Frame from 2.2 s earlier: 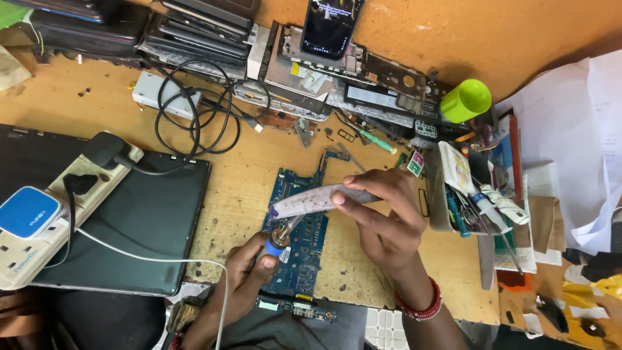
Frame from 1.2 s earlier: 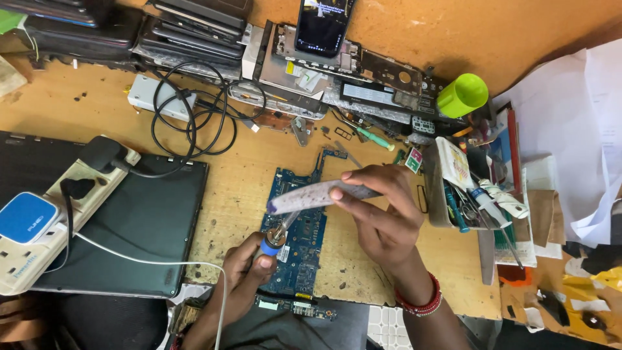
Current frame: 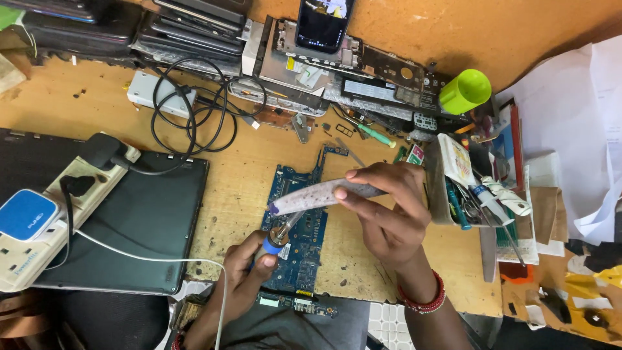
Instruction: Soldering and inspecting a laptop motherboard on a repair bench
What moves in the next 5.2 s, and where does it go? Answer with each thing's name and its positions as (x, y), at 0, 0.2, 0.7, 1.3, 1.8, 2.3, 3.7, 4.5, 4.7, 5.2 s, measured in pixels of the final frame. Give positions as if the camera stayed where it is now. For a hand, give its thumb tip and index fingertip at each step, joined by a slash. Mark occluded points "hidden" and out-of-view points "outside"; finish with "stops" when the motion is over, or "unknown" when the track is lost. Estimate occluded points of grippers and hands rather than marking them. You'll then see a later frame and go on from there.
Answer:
blue soldering iron: (274, 243) (274, 243) (276, 242) (275, 241) (275, 244) (271, 251) (274, 252) (263, 233) (260, 232) (258, 212)
flat grey file: (325, 192) (321, 197) (325, 195) (322, 193) (352, 171) (334, 210) (325, 210) (381, 150) (375, 157) (379, 211)
left hand: (272, 255)/(286, 247) (272, 255)/(283, 250) (275, 255)/(288, 240) (274, 255)/(282, 255) (273, 257)/(284, 252) (269, 260)/(284, 253) (270, 260)/(288, 249) (260, 255)/(275, 254) (257, 263)/(273, 252) (256, 238)/(266, 230)
right hand: (348, 197)/(339, 193) (345, 201)/(336, 197) (347, 197)/(337, 193) (342, 197)/(336, 192) (368, 176)/(362, 169) (356, 208)/(349, 207) (349, 209)/(338, 209) (397, 156)/(386, 145) (394, 166)/(381, 159) (272, 262)/(276, 253)

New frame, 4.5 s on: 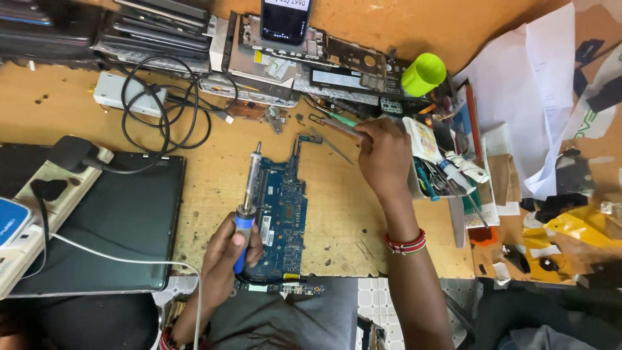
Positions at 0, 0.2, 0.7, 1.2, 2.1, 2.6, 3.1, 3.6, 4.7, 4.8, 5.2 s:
blue soldering iron: (245, 217) (242, 215) (239, 199) (313, 149) (365, 126) (357, 132) (373, 129) (373, 131) (328, 156) (318, 171) (308, 176)
flat grey file: (350, 130) (346, 137) (344, 147) stops
blue laptop motherboard: (281, 219) (281, 219) (281, 219) (281, 219) (281, 219) (283, 236) (263, 218) (239, 180) (244, 157) stops
left hand: (244, 236)/(259, 237) (241, 243)/(256, 234) (239, 223)/(248, 216) (265, 230)/(266, 205) (227, 294)/(225, 277) (268, 299)/(256, 276) (255, 290)/(228, 254) (242, 231)/(233, 214) (244, 209)/(214, 190) (246, 210)/(215, 193) (247, 208)/(237, 188)
right hand: (366, 137)/(355, 128) (365, 148)/(353, 141) (256, 240)/(258, 228) (315, 192)/(325, 179) (356, 151)/(372, 156) (353, 157)/(366, 161) (368, 155)/(384, 160) (370, 157)/(383, 163) (336, 175)/(354, 166) (324, 190)/(339, 189) (315, 197)/(327, 191)

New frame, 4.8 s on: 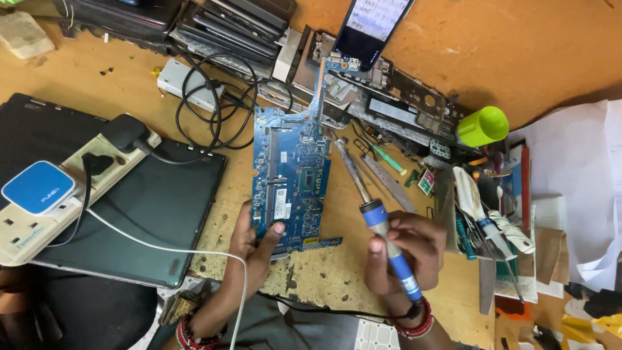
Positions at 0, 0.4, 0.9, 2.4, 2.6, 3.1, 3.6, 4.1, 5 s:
blue soldering iron: (374, 213) (363, 216) (363, 215) (362, 216) (363, 216) (364, 213) (363, 213) (362, 213) (371, 213)
left hand: (279, 228)/(249, 200) (282, 227)/(273, 202) (284, 227)/(275, 201) stops
right hand: (377, 235)/(393, 238) (367, 241)/(380, 237) (369, 239)/(381, 235) (367, 241)/(381, 235) (369, 242)/(383, 236) (373, 238)/(383, 233) (372, 238)/(382, 233) (369, 238)/(381, 232) (379, 239)/(391, 233)

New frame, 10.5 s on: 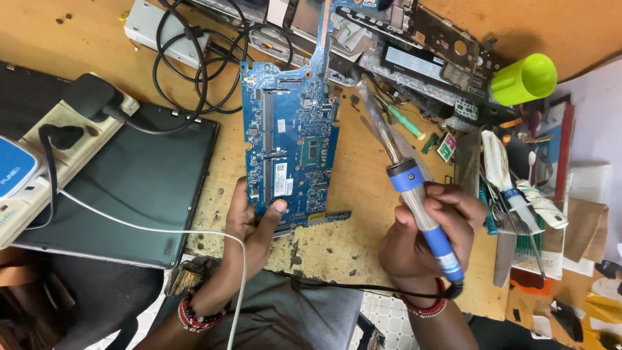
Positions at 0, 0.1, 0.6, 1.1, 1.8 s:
blue soldering iron: (406, 177) (402, 181) (392, 187) stops
right hand: (408, 209)/(432, 207) (414, 217)/(443, 210) (409, 224)/(434, 216) stops

